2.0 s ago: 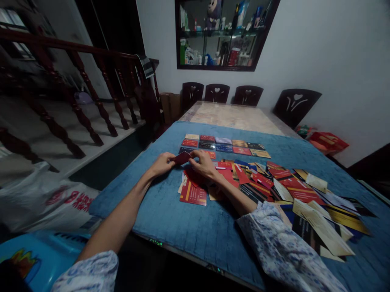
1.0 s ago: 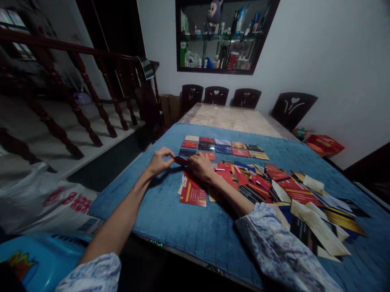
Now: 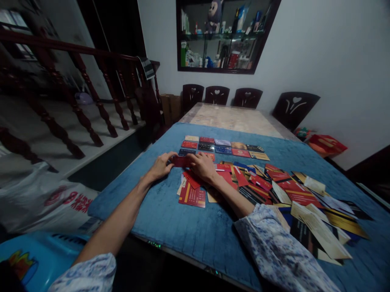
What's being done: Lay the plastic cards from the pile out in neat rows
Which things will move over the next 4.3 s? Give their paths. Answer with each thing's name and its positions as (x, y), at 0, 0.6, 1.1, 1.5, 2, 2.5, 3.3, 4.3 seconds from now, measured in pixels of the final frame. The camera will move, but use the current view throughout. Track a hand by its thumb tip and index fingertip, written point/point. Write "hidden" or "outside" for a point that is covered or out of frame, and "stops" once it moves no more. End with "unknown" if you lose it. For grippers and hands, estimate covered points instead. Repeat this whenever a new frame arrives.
red card with lines of text: (181, 161) (182, 160) (185, 156) (187, 148) (188, 144) stops
left hand: (173, 165)/(178, 158) (176, 167)/(181, 154) (178, 161)/(183, 151) (181, 154)/(186, 146) (182, 148)/(186, 143) (183, 147)/(186, 144) stops
right hand: (192, 164)/(186, 157) (191, 163)/(188, 154) (193, 163)/(192, 155) (194, 154)/(194, 149) (194, 151)/(195, 147) (195, 149)/(196, 146) stops

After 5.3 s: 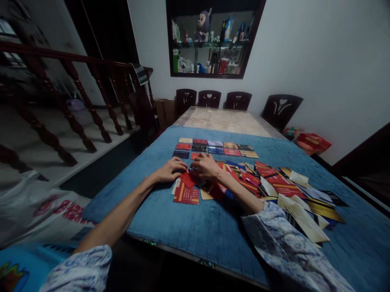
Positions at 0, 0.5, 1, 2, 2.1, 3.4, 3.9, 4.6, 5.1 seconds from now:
red card with gold emblem: (188, 179) (185, 177) (184, 174) (186, 166) (187, 165) (183, 161) stops
left hand: (180, 174)/(188, 173) (181, 179)/(186, 173) (181, 178)/(181, 173) (178, 166)/(181, 166) (178, 166)/(181, 166) (176, 161)/(178, 161) (175, 164)/(177, 162) (175, 163)/(178, 159) (175, 167)/(179, 157)
right hand: (192, 172)/(190, 169) (190, 178)/(191, 175) (188, 181)/(189, 175) (197, 168)/(195, 168) (197, 167)/(195, 167) (187, 161)/(183, 157) (191, 162)/(187, 162) (194, 164)/(189, 160) (191, 165)/(188, 157)

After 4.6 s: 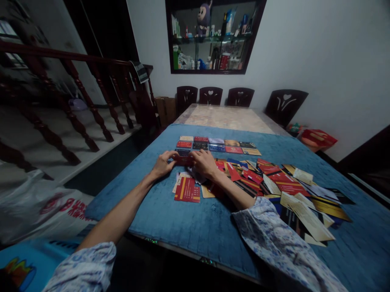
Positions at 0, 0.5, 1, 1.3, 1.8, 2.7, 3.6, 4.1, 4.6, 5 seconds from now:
red card with gold emblem: (185, 161) (183, 160) (183, 159) (183, 159) (194, 156) (221, 152) (235, 145) stops
left hand: (176, 161)/(178, 157) (176, 165)/(179, 155) (176, 164)/(180, 153) (178, 164)/(180, 152) (186, 162)/(190, 152) (213, 157)/(216, 150) (230, 151)/(230, 146) (230, 151)/(229, 146) (228, 151)/(228, 148) (228, 151)/(226, 148)
right hand: (194, 162)/(189, 158) (192, 163)/(189, 155) (191, 163)/(189, 154) (193, 162)/(191, 153) (201, 163)/(200, 153) (229, 159)/(226, 151) (243, 153)/(241, 148) stops

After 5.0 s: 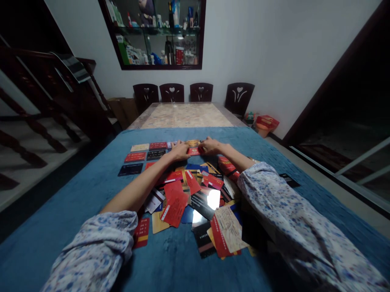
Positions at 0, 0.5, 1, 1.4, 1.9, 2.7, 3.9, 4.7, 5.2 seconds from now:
pale lavender card with black stripe: (153, 201) (153, 201) (153, 201) (153, 201) (153, 201) (153, 201) (148, 191) (150, 189) (151, 188)
left hand: (189, 156)/(188, 153) (189, 156)/(189, 153) (187, 154)/(189, 151) (179, 156)/(185, 155) (164, 167)/(168, 170) (144, 197)/(153, 199) (144, 195)/(151, 187) (146, 194)/(150, 189) (141, 192)/(149, 189)
right hand: (203, 155)/(200, 152) (203, 154)/(200, 152) (202, 154)/(199, 150) (200, 152)/(198, 152) (185, 159)/(184, 162) (156, 188)/(156, 188) (153, 200)/(152, 186) (151, 197)/(151, 185) (158, 189)/(151, 184)

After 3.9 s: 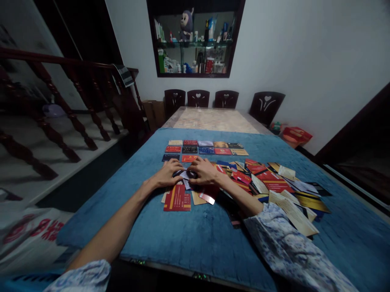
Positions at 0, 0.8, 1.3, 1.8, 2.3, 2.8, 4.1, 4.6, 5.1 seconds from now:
pale lavender card with black stripe: (185, 175) (187, 173) (188, 173) (186, 172) (185, 172) (185, 168) (183, 165) stops
left hand: (182, 177)/(187, 172) (184, 176)/(187, 173) (181, 174)/(186, 173) (179, 174)/(187, 172) (181, 174)/(184, 173) (177, 169)/(180, 170) (174, 169)/(179, 160) (176, 171)/(181, 159) (179, 171)/(182, 160)
right hand: (190, 181)/(187, 172) (188, 179)/(188, 171) (193, 174)/(187, 170) (191, 170)/(189, 169) (189, 169)/(186, 171) (191, 167)/(188, 168) (192, 169)/(187, 159) (192, 170)/(189, 158) (193, 170)/(192, 159)

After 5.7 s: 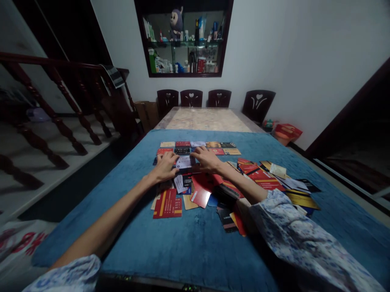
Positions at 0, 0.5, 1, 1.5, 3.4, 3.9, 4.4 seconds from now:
pale lavender card with black stripe: (183, 161) (192, 155) (197, 146) stops
left hand: (177, 169)/(181, 159) (187, 161)/(189, 153) (190, 151)/(192, 147) (192, 148)/(193, 146) (191, 148)/(193, 147) stops
right hand: (192, 168)/(191, 158) (201, 160)/(198, 152) (204, 151)/(203, 147) (206, 147)/(204, 144) stops

